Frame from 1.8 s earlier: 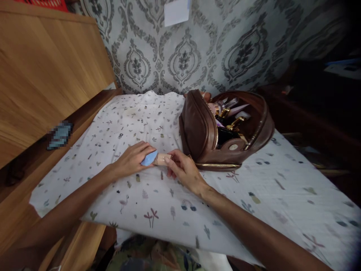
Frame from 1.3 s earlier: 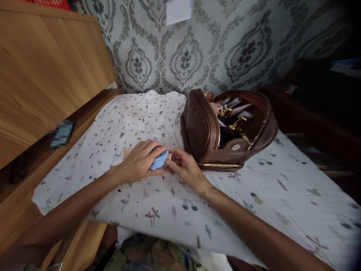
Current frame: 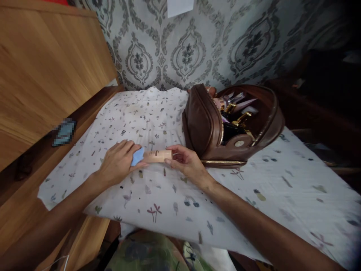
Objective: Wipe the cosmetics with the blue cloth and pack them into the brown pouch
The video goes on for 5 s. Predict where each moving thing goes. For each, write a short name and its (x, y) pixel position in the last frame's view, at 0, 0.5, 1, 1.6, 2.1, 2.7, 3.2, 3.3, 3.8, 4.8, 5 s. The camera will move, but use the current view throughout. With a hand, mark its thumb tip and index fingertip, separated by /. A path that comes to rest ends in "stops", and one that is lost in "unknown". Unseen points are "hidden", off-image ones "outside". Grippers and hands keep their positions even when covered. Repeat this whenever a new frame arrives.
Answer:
blue cloth: (138, 157) (141, 161) (126, 159) (148, 158) (130, 160) (161, 160) (131, 165) (134, 164) (151, 151) (168, 164) (173, 176)
beige cosmetic tube: (155, 157) (154, 159) (149, 159) (160, 158) (149, 159) (170, 157) (150, 162) (151, 160) (170, 159) (180, 158) (183, 157)
left hand: (149, 164)/(140, 151) (149, 168)/(145, 153) (131, 158)/(130, 154) (158, 163)/(149, 156) (140, 164)/(131, 155) (169, 170)/(166, 149) (143, 174)/(134, 164) (145, 173)/(136, 163) (166, 151)/(156, 155) (178, 152)/(182, 157) (184, 174)/(185, 165)
right hand: (164, 161)/(165, 151) (163, 164)/(165, 154) (162, 162)/(166, 157) (162, 166)/(164, 156) (162, 163)/(163, 154) (163, 165)/(165, 153) (163, 163)/(165, 151) (165, 159)/(166, 149) (172, 152)/(165, 149) (178, 145)/(174, 149) (184, 140)/(178, 146)

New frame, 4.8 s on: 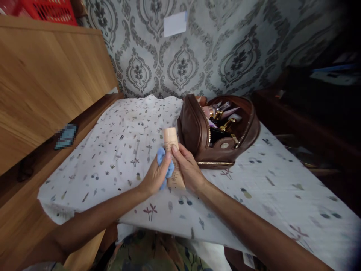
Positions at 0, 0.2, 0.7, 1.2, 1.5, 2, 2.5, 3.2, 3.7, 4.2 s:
blue cloth: (164, 164) (167, 175) (142, 150) (142, 150) (145, 151) (155, 183) (188, 191) (186, 178) stops
beige cosmetic tube: (174, 158) (176, 157) (169, 174) (171, 173) (176, 174) (207, 160) (277, 197) (239, 112) (218, 111) (215, 114)
left hand: (172, 152)/(176, 158) (177, 172)/(179, 165) (156, 145)/(163, 142) (156, 146)/(160, 146) (157, 143)/(163, 141) (176, 181)/(165, 189) (209, 192)/(195, 197) (205, 175)/(202, 180) stops
right hand: (172, 146)/(169, 151) (176, 142)/(172, 147) (161, 161)/(156, 165) (156, 166)/(159, 166) (168, 159)/(160, 160) (228, 144)/(202, 132) (286, 213)/(257, 175) (233, 111)/(242, 114) (212, 110)/(218, 111) (201, 109)/(210, 113)

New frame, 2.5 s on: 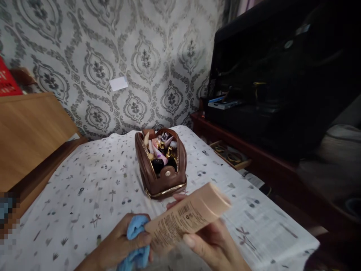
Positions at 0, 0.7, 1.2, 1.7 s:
blue cloth: (136, 241) (140, 222) stops
beige cosmetic tube: (186, 218) (165, 146) (154, 146) (154, 149)
left hand: (150, 234)/(150, 242) (153, 212)/(158, 216) stops
right hand: (188, 234)/(177, 201) (161, 146)/(166, 147) (151, 146)/(154, 147) (143, 147)/(150, 148)

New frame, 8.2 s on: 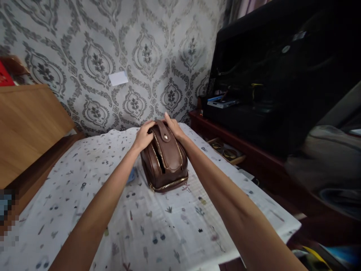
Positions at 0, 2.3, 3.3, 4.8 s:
right hand: (164, 112)/(156, 124) (154, 166)/(166, 143) (154, 166)/(166, 144) (162, 163)/(173, 142)

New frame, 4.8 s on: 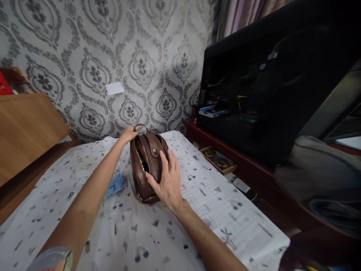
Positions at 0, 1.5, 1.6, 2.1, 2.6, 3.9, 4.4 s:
left hand: (140, 132)/(136, 134) (153, 129)/(148, 131) (153, 129)/(148, 131) (156, 130)/(151, 132) (139, 132)/(138, 137) (135, 135)/(138, 136) (139, 134)/(141, 136)
right hand: (147, 172)/(160, 151) (152, 165)/(162, 147) (152, 165)/(161, 148) (153, 165)/(159, 150) (147, 172)/(159, 153) (157, 138)/(159, 135) (155, 144)/(157, 136)

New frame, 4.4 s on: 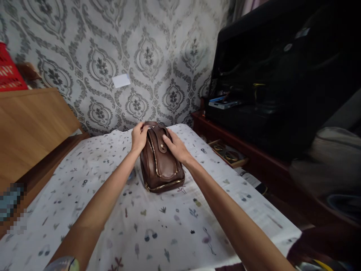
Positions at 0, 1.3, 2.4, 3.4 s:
left hand: (147, 126)/(149, 128) (155, 128)/(154, 124) (146, 132)/(145, 137) (164, 125)/(161, 130)
right hand: (163, 135)/(164, 128) (168, 147)/(169, 138) (147, 165)/(155, 150) (165, 155)/(164, 150)

